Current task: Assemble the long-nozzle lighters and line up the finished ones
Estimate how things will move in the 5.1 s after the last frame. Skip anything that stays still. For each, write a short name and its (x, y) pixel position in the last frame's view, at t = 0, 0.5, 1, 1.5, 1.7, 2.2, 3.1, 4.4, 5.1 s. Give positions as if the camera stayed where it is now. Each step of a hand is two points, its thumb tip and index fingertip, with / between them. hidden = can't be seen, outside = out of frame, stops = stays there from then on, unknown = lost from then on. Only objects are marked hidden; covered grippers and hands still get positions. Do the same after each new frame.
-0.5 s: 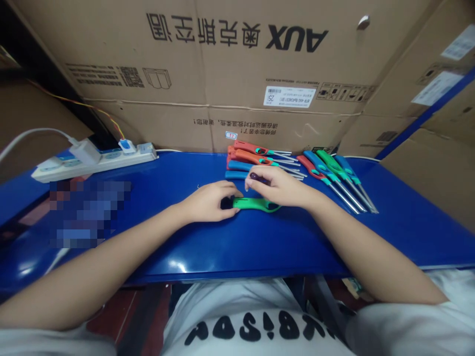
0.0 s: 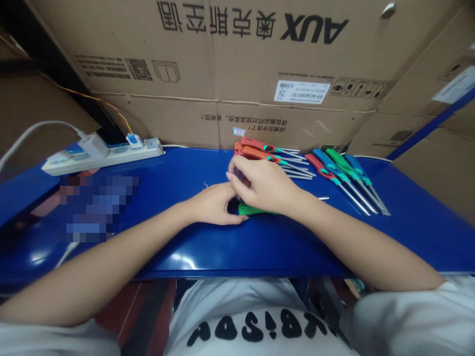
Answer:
green long-nozzle lighter: (261, 210) (262, 211) (262, 212) (265, 211) (250, 212) (245, 210) (251, 210) (262, 210) (265, 191)
small dark purple screwdriver: (240, 178) (245, 178) hidden hidden hidden hidden hidden hidden (295, 190)
left hand: (244, 218)/(249, 198) (245, 217)/(247, 206) (247, 208)/(249, 204) (246, 201)/(245, 201) (245, 210)/(246, 204) (243, 218)/(249, 205) (244, 217)/(247, 207) (243, 215)/(245, 207) (239, 192)/(242, 176)
right hand: (230, 177)/(230, 178) (238, 174)/(236, 177) (239, 176)/(245, 178) (233, 177)/(240, 179) (239, 185)/(234, 182) (237, 185)/(228, 176) (245, 188)/(240, 189) (252, 189)/(237, 183) (283, 202)/(291, 201)

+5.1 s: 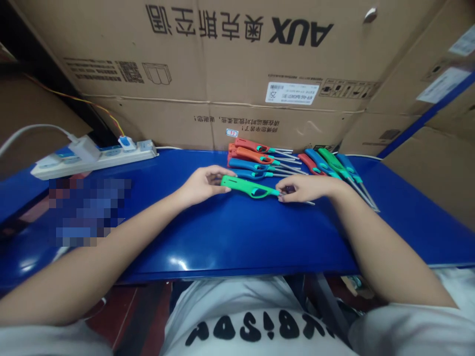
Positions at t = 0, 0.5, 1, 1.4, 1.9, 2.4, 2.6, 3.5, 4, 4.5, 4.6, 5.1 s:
green long-nozzle lighter: (258, 191) (230, 186) (229, 181) (244, 153) (339, 159) (335, 165) (331, 161) (330, 165) stops
blue long-nozzle lighter: hidden (256, 173) (256, 173) (256, 173) (256, 173) (256, 173) (266, 174) (249, 209) (246, 208) (244, 208) (240, 207) (247, 205)
small dark purple screwdriver: (288, 189) hidden hidden hidden hidden hidden hidden (234, 186) (239, 182) hidden hidden hidden
left hand: (233, 192)/(235, 177) (198, 159)/(202, 154) (196, 162)/(203, 153) (195, 162)/(201, 160) (202, 156)/(206, 168) (228, 181)/(233, 170) (230, 183)/(234, 177) (239, 220)/(242, 207) (239, 217)/(243, 208) (241, 216)/(245, 208) (241, 216)/(245, 208) (241, 203)/(243, 203)
right hand: (276, 202)/(284, 200) (253, 192)/(251, 193) (251, 190)/(249, 188) (262, 169)/(257, 167) (346, 167)/(350, 169) (347, 181)/(352, 177) (332, 169)/(333, 165) (224, 177)/(230, 178) (229, 179)/(234, 181) (226, 183)/(227, 184) (231, 186)/(221, 184) (229, 184)/(232, 177)

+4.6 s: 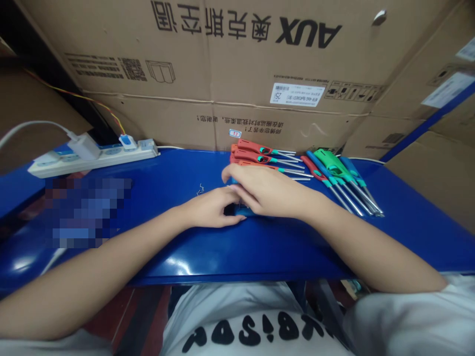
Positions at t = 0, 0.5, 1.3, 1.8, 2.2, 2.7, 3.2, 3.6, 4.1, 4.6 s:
blue long-nozzle lighter: (248, 212) (256, 211) (249, 211) (251, 211) (254, 210) (249, 211) (251, 211) (250, 211) (260, 211) (250, 212)
small dark purple screwdriver: hidden hidden hidden hidden hidden hidden (240, 181) (238, 180) (244, 197) hidden
left hand: (244, 219)/(248, 211) (244, 205)/(246, 206) (246, 205)/(241, 204) (246, 202)/(242, 203) (245, 201)/(241, 202) (246, 202)/(240, 202) (247, 204)/(240, 202) (245, 200)/(238, 199) (244, 219)/(244, 210) (244, 218)/(244, 209)
right hand: (235, 188)/(225, 186) (233, 186)/(236, 179) (231, 189)/(237, 186) (232, 185)/(241, 184) (234, 184)/(241, 181) (234, 187)/(239, 182) (236, 187)/(241, 183) (240, 187)/(240, 181) (238, 181)/(237, 181) (238, 188)/(230, 177)

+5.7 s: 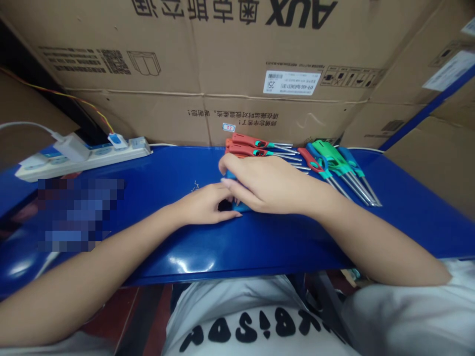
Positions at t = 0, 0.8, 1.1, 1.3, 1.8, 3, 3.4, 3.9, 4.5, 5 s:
blue long-nozzle lighter: (243, 208) (246, 207) (254, 207) (270, 205) (272, 211) (330, 149) (327, 159) (321, 148) (332, 146) (337, 157)
blue long-nozzle lighter: (232, 175) (232, 175) (232, 175) (232, 175) (232, 175) (232, 175) (232, 175) (232, 175) (232, 175) (258, 175)
red long-nozzle lighter: (315, 164) (315, 164) (315, 164) (315, 164) (315, 164) (315, 164) (315, 164) (316, 164) (326, 164) (327, 166)
small dark purple screwdriver: hidden (235, 188) (236, 186) (275, 147) (282, 189) (347, 147) (341, 150) (321, 154) (332, 155) (277, 168)
left hand: (240, 215)/(238, 206) (240, 215)/(238, 206) (240, 216)/(239, 206) (241, 216)/(238, 207) (237, 209)/(238, 211) (205, 173)/(195, 181) (200, 178)/(191, 185) (203, 177)/(196, 177) (215, 182)/(204, 181) (210, 170)/(209, 173)
right hand: (231, 183)/(226, 177) (234, 187)/(229, 186) (232, 184)/(230, 181) (253, 158)/(270, 165) (280, 203)/(273, 200) (328, 154)/(334, 156) (327, 157)/(331, 156) (308, 161)/(315, 151) (319, 161)/(325, 154) (267, 170)/(264, 168)

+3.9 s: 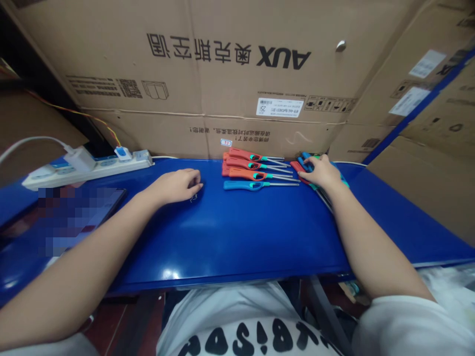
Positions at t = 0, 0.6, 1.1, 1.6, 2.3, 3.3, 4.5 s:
blue long-nozzle lighter: (308, 161) (318, 160) (319, 170) stops
blue long-nozzle lighter: (255, 185) (255, 185) (253, 185) (255, 203) (259, 212) (252, 210) (256, 205)
orange long-nozzle lighter: (258, 176) (258, 176) (258, 176) (255, 191) (255, 199) (249, 198) (254, 194)
red long-nozzle lighter: (250, 169) (250, 169) (250, 169) (250, 169) (241, 184) (252, 183) (244, 184)
red long-nozzle lighter: (304, 176) (314, 176) stops
small dark purple screwdriver: (310, 167) (320, 168) (270, 179) (269, 193) (264, 189) (259, 187) (244, 167)
left hand: (201, 187)/(195, 187) (212, 191)/(202, 191) (208, 181)/(207, 184) (235, 215)/(243, 189) (235, 220)/(244, 197) (228, 217)/(222, 210) (233, 215)/(241, 199)
right hand: (298, 173)/(304, 164) (309, 174)/(314, 167) (261, 181)/(258, 179) (261, 203)/(260, 200) (257, 192)/(251, 190) (254, 195)/(252, 187) (230, 170)/(234, 174)

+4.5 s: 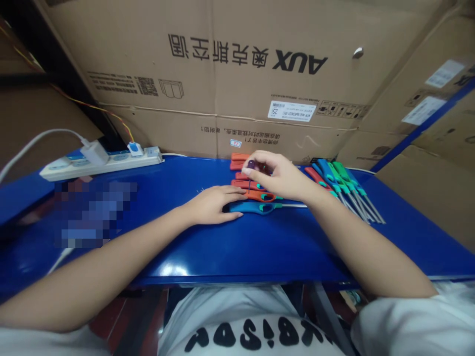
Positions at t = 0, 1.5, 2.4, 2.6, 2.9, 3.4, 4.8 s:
blue long-nozzle lighter: (264, 207) (256, 209) (241, 212) stops
small dark purple screwdriver: (257, 168) (240, 185) hidden hidden hidden (237, 183) hidden
left hand: (240, 215)/(248, 200) (243, 215)/(243, 208) (240, 205)/(240, 202) (240, 205)/(239, 202) (241, 204)/(241, 200) (242, 208)/(238, 203) (237, 219)/(240, 208)
right hand: (242, 170)/(246, 174) (232, 178)/(235, 183) (229, 184)/(224, 178) (225, 182)/(236, 180) (220, 187)/(232, 185) (227, 183)/(238, 185) (235, 189)/(221, 182)

